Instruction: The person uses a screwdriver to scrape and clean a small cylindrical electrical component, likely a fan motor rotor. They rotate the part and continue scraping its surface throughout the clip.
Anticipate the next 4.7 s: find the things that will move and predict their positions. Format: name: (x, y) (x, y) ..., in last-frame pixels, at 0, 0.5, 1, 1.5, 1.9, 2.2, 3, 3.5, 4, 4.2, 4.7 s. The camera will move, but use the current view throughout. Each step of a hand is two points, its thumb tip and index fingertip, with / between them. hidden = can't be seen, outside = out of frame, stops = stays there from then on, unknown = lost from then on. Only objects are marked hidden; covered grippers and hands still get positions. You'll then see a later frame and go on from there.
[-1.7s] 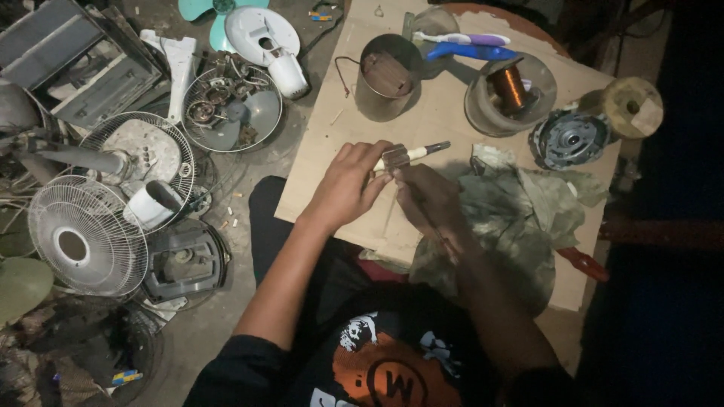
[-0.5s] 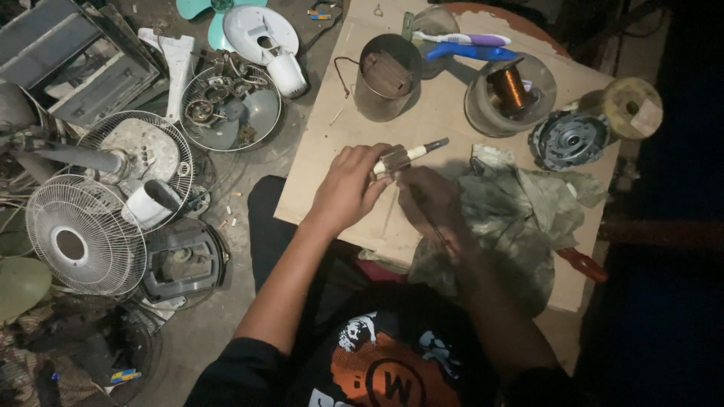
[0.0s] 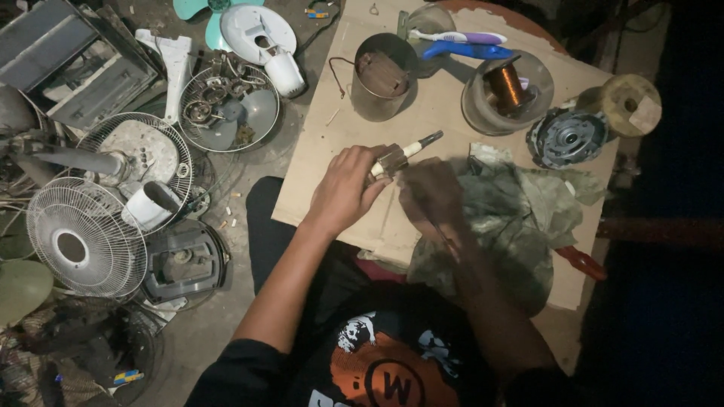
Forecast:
right hand: (401, 175)/(401, 170) (401, 177)/(403, 172) (413, 173)/(408, 173) (412, 171)/(408, 166) (417, 171)/(415, 168) (407, 176)/(406, 172) (402, 184)/(395, 180) (403, 188)/(394, 176) (404, 182)/(396, 174) (402, 179)/(398, 176) (404, 178)/(402, 174)

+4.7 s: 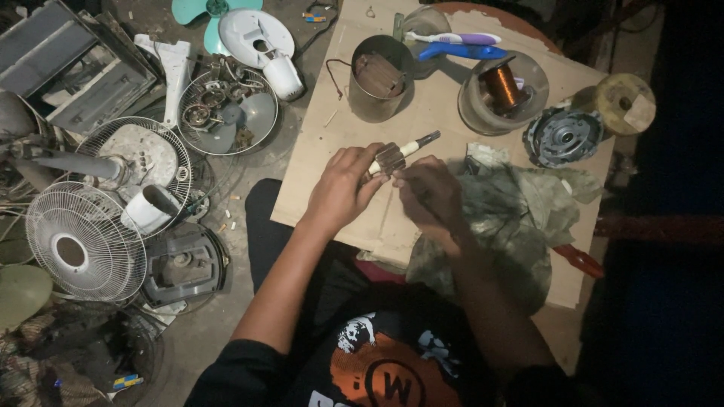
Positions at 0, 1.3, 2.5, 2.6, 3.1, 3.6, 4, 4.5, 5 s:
small motor rotor with shaft: (390, 159) (392, 160) (394, 173) (393, 173) (397, 175) (410, 182) stops
screwdriver with orange-brown handle: (430, 209) (434, 204) (405, 148) stops
left hand: (385, 180)/(381, 146) (387, 182)/(384, 146) (386, 190)/(386, 157) (386, 190)/(387, 157) (390, 195)/(389, 161) (406, 203)/(405, 169) stops
right hand: (400, 179)/(399, 175) (410, 170)/(408, 167) (447, 158)/(452, 149) (435, 188)/(439, 164) (429, 189)/(433, 179) (422, 182)/(422, 174) (426, 185)/(418, 179) (419, 189)/(411, 192) (410, 189)/(406, 187)

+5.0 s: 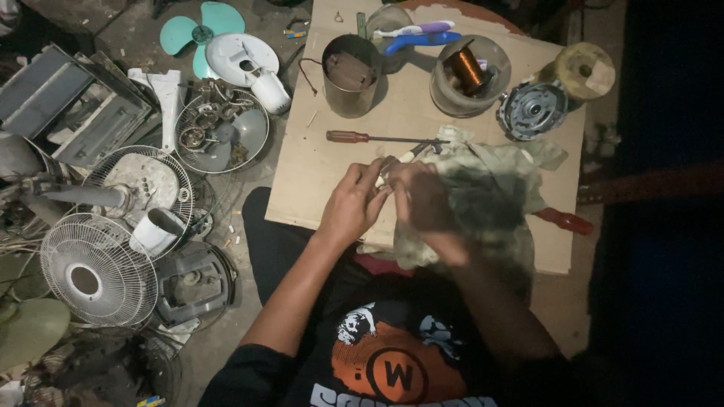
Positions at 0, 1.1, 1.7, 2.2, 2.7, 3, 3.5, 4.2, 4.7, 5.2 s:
left hand: (391, 191)/(384, 160) (387, 191)/(382, 159) (389, 192)/(383, 161) (391, 194)/(385, 161) (381, 194)/(383, 159) (375, 189)/(379, 155) (372, 186)/(377, 153) (378, 181)/(378, 148) (377, 189)/(376, 152) (378, 186)/(371, 152)
right hand: (393, 182)/(389, 180) (414, 213)/(393, 166) (398, 173)/(397, 165) (407, 176)/(404, 172) (424, 162)/(424, 176) (422, 174)/(421, 184) (431, 174)/(430, 181) (411, 175)/(413, 171) (438, 173)/(439, 166) (435, 200)/(452, 181)

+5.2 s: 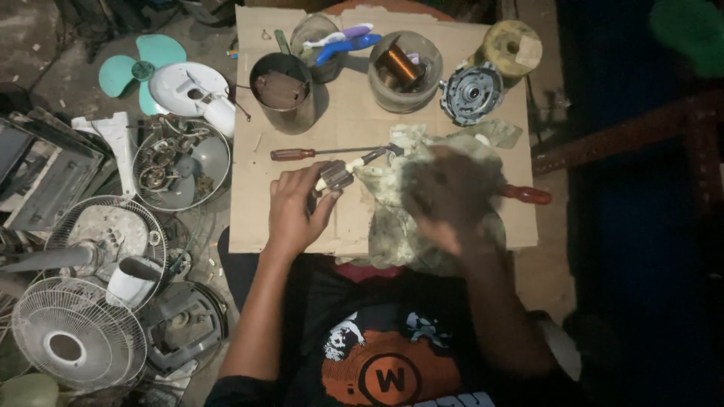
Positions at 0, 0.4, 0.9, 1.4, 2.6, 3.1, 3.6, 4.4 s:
small motor rotor with shaft: (337, 175) (320, 173) (324, 170) (338, 183) (333, 198) (331, 198) (329, 194) (335, 199)
small gray piece of sandpaper: (395, 149) (389, 147) (380, 144) (386, 141) (360, 181) (362, 180) (374, 169) (369, 185)
left hand: (337, 197)/(324, 165) (319, 190)/(308, 157) (327, 187)/(311, 156) (342, 203)/(327, 173) (337, 220)/(320, 189) (334, 217)/(318, 188) (334, 211)/(315, 186) (343, 218)/(323, 192)
right hand: (394, 200)/(407, 179) (383, 170)/(389, 158) (383, 152)/(384, 137) (386, 146)/(378, 133) (358, 191)/(358, 164) (361, 192)/(360, 165) (371, 176)/(371, 165) (350, 187)/(350, 176)

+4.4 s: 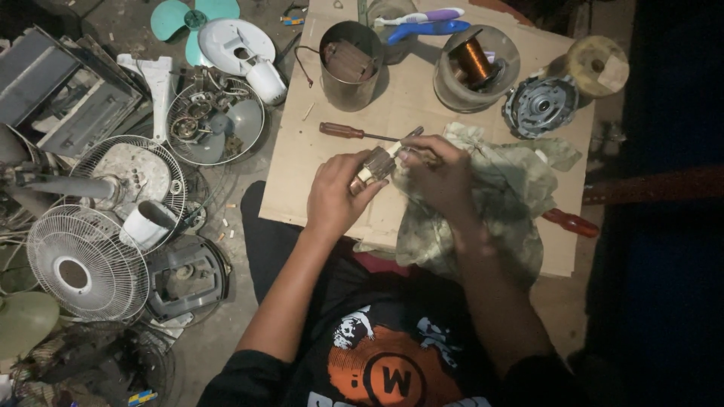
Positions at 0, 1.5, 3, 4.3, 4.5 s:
small gray piece of sandpaper: (420, 155) (447, 148) stops
right hand: (401, 153)/(403, 142) (404, 152)/(396, 147) stops

